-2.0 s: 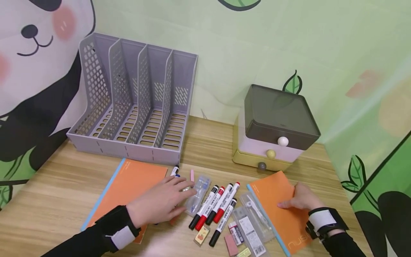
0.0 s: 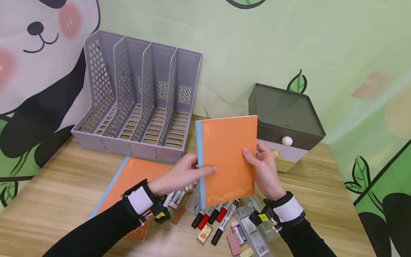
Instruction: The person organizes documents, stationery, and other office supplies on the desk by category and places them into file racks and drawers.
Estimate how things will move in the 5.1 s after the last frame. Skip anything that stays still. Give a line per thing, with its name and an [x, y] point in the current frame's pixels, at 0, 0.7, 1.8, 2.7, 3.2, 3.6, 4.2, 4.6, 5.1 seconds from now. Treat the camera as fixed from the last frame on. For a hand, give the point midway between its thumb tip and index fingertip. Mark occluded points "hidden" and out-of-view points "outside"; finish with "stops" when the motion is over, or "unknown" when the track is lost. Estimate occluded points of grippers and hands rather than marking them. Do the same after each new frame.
orange notebook with blue spine: [227, 160] [201, 151] [179, 96] [183, 100] stops
orange notebook with blue spine: [128, 187] [128, 187] [128, 187] [128, 187] [128, 187] [128, 187] [128, 187] [128, 187] [140, 196]
left hand: [213, 161] [194, 145] [175, 112] [182, 121] [177, 121] [175, 122] [150, 146] [124, 182] [124, 189]
right hand: [238, 144] [239, 146] [232, 153] [232, 155] [233, 156] [232, 156] [220, 157] [200, 163] [197, 165]

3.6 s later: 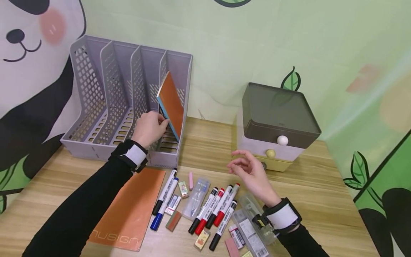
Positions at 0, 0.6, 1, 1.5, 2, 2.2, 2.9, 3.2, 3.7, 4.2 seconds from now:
orange notebook with blue spine: [127, 209] [127, 209] [127, 209] [121, 211] [124, 206] [123, 204] [118, 185] [145, 157] [184, 145] [189, 151]
left hand: [168, 125] [142, 151] [117, 189] [117, 197] [117, 192] [118, 189] [113, 170] [130, 152] [162, 148] [182, 156]
right hand: [227, 157] [214, 160] [194, 167] [191, 168] [195, 167] [198, 165] [202, 162] [199, 156] [202, 145] [207, 143]

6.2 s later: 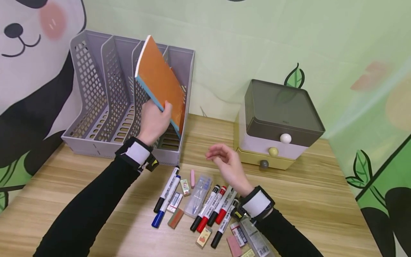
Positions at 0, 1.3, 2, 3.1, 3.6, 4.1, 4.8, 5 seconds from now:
orange notebook with blue spine: [161, 86] [184, 98] [171, 106] [173, 101] stops
left hand: [168, 108] [182, 111] [170, 128] [185, 137] [210, 138] [252, 121] stops
right hand: [208, 152] [202, 158] [205, 159] [225, 154] [243, 152] [271, 137] [274, 139] [275, 143]

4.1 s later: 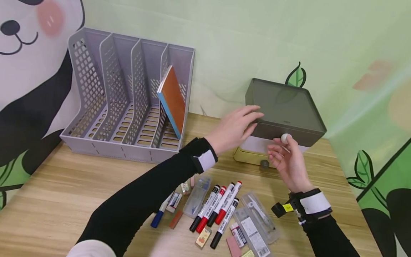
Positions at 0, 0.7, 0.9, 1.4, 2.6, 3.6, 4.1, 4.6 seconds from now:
dark gray drawer with white knob: [286, 133] [285, 136] [286, 140] [288, 143] [288, 147] stops
clear plastic compass case: [261, 217] [261, 217] [261, 217] [261, 217] [261, 217] [261, 217] [261, 217] [254, 208]
left hand: [252, 121] [255, 121] [255, 120] [252, 121] [244, 149] [206, 178] [202, 187] [204, 188]
right hand: [272, 137] [274, 139] [276, 143] [284, 160] [272, 153] [236, 181] [241, 192] [246, 197]

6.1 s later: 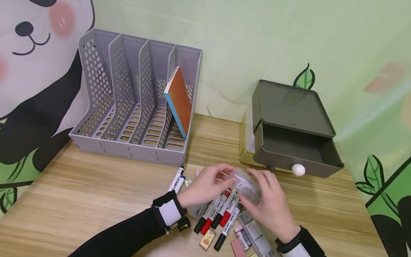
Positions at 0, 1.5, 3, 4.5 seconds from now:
clear plastic compass case: [246, 186] [283, 147] [267, 137] [268, 139]
left hand: [232, 172] [255, 149] [257, 149] [206, 190]
right hand: [239, 180] [279, 147] [262, 140] [239, 188]

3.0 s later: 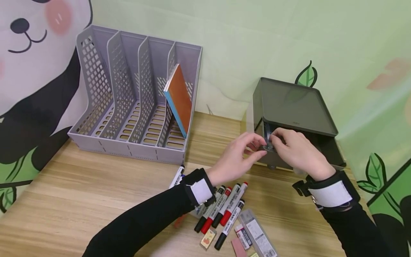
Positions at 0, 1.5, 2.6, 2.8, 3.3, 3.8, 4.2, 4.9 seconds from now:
clear plastic case with blue contents: [196, 212] [196, 212] [210, 189] [210, 189] [210, 189] [219, 176] [222, 175] [227, 175]
left hand: [258, 148] [207, 189] [204, 193] [204, 192] [206, 188] [214, 174] [214, 173] [212, 181]
right hand: [263, 139] [240, 187] [234, 181] [233, 181] [235, 176] [225, 168] [226, 165] [229, 161]

